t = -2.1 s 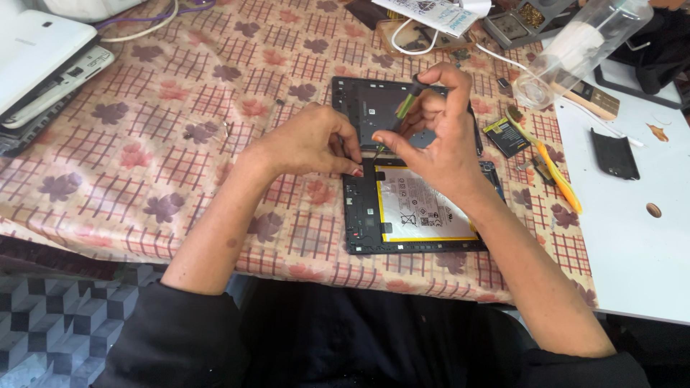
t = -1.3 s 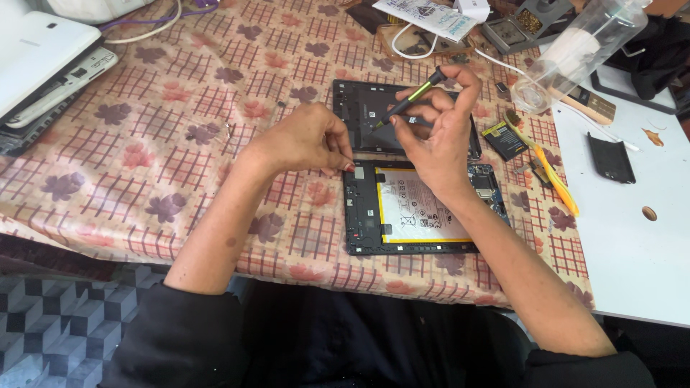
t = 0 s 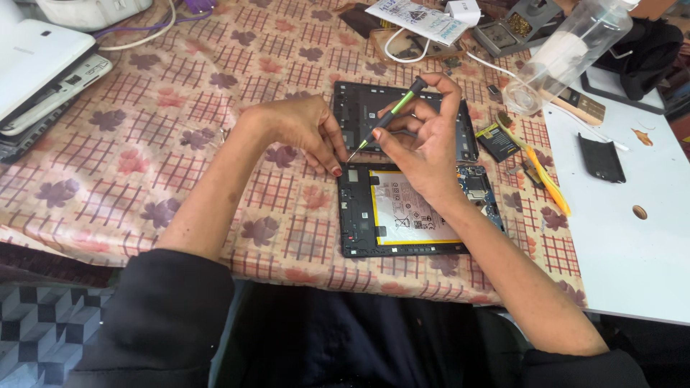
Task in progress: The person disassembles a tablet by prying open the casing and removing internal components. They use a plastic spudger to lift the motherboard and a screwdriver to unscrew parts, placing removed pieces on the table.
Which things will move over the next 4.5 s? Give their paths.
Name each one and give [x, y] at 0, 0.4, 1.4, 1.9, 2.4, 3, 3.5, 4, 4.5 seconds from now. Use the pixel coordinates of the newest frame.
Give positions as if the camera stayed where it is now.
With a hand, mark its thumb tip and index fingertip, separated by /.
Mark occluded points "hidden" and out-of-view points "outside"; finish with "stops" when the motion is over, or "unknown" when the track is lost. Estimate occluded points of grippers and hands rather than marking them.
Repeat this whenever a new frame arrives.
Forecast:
black and green precision screwdriver: [388, 117] [386, 118] [386, 116] [392, 115] [382, 123] [364, 127] [373, 123] [374, 119] [380, 130]
right hand: [377, 131]/[419, 79] [376, 132]/[419, 80] [375, 135]/[417, 79] [375, 127]/[424, 64] [371, 143]/[408, 82] [353, 135]/[378, 91] [359, 140]/[393, 91] [373, 128]/[391, 89] [357, 136]/[398, 95]

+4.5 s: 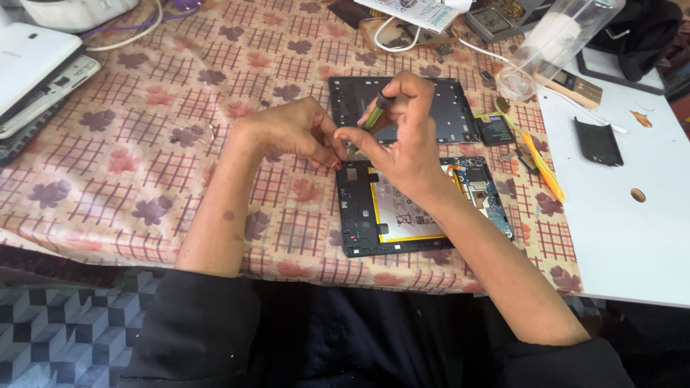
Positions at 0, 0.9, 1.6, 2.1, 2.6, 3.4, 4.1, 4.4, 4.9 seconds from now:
black and green precision screwdriver: [370, 121] [364, 119] [424, 75] [413, 78] [410, 83] [377, 134] [368, 144] stops
left hand: [329, 165]/[340, 159] [330, 164]/[341, 159] [329, 163]/[341, 157] [329, 163]/[338, 157] [335, 162]/[338, 158] [336, 181]/[340, 162] stops
right hand: [347, 128]/[386, 84] [361, 132]/[387, 85] [426, 84]/[500, 29] [404, 89]/[450, 49] [405, 94]/[448, 52] [378, 151]/[397, 81] [371, 159]/[382, 91] [371, 157]/[384, 90] [372, 161]/[379, 94]

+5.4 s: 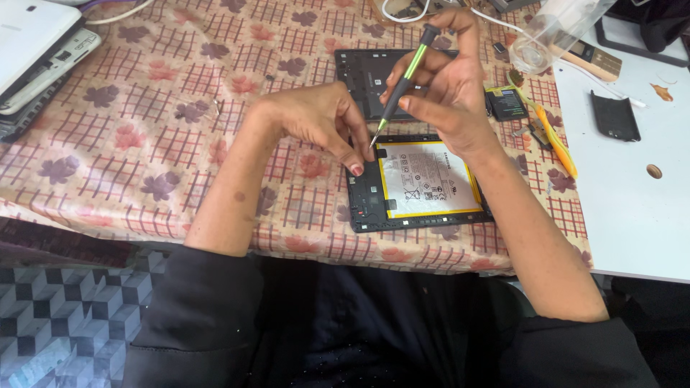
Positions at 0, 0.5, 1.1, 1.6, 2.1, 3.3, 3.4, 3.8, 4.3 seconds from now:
black and green precision screwdriver: [403, 84] [404, 84] [408, 80] [418, 71] [423, 67] [375, 124] stops
left hand: [353, 169]/[362, 156] [365, 159]/[369, 151] [363, 153]/[371, 145] [370, 138]/[371, 137] [371, 136]/[372, 137] [347, 162]/[355, 145] [346, 162]/[354, 145] stops
right hand: [398, 101]/[435, 30] [401, 100]/[440, 29] [403, 97]/[443, 27] [410, 89]/[458, 8] [414, 83]/[469, 1] [376, 144]/[390, 76] stops

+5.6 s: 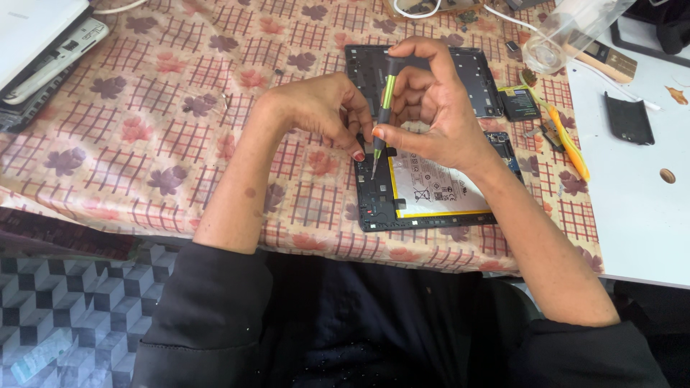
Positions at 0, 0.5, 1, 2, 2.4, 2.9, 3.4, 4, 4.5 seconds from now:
black and green precision screwdriver: [384, 114] [383, 117] [379, 136] [394, 129] [395, 123] [387, 129] [397, 126] [387, 127] [385, 127]
left hand: [354, 159]/[363, 142] [353, 157]/[362, 141] [347, 151]/[362, 139] [351, 156]/[362, 140] [353, 157]/[365, 142] [352, 158]/[354, 141] [350, 153]/[359, 139] [342, 149]/[359, 139] [350, 155]/[360, 140]
right hand: [377, 133]/[400, 60] [376, 137]/[397, 64] [367, 155]/[389, 100] [377, 142]/[415, 83] [386, 135]/[419, 74] [394, 141]/[409, 85] [376, 139]/[419, 80] [379, 145]/[403, 80] [385, 143]/[401, 80]

